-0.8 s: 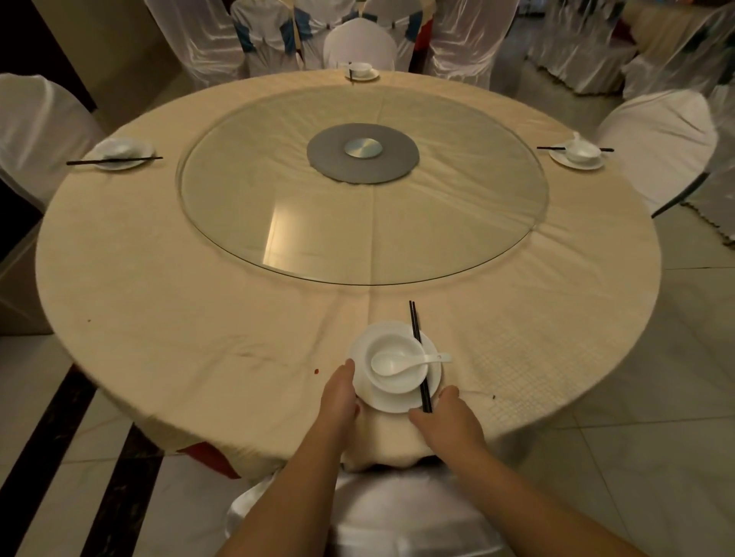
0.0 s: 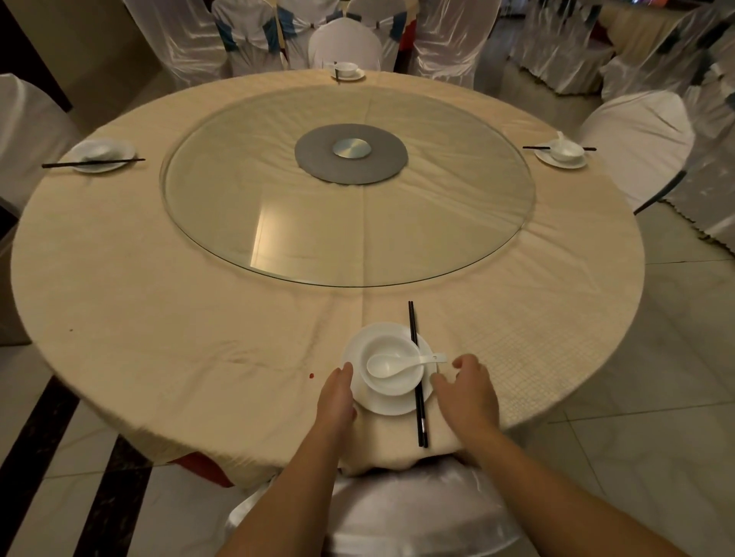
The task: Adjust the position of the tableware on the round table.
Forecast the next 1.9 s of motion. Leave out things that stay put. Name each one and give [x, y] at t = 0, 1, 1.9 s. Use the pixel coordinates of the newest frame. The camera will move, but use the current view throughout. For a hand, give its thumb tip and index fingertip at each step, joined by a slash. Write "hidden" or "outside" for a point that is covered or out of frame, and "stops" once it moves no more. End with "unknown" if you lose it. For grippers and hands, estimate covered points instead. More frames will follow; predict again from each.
left hand: [347, 366]/[358, 370] [409, 429]/[417, 431] [423, 437]/[436, 438]
right hand: [435, 371]/[452, 365] [409, 416]/[416, 437] [422, 423]/[417, 437]

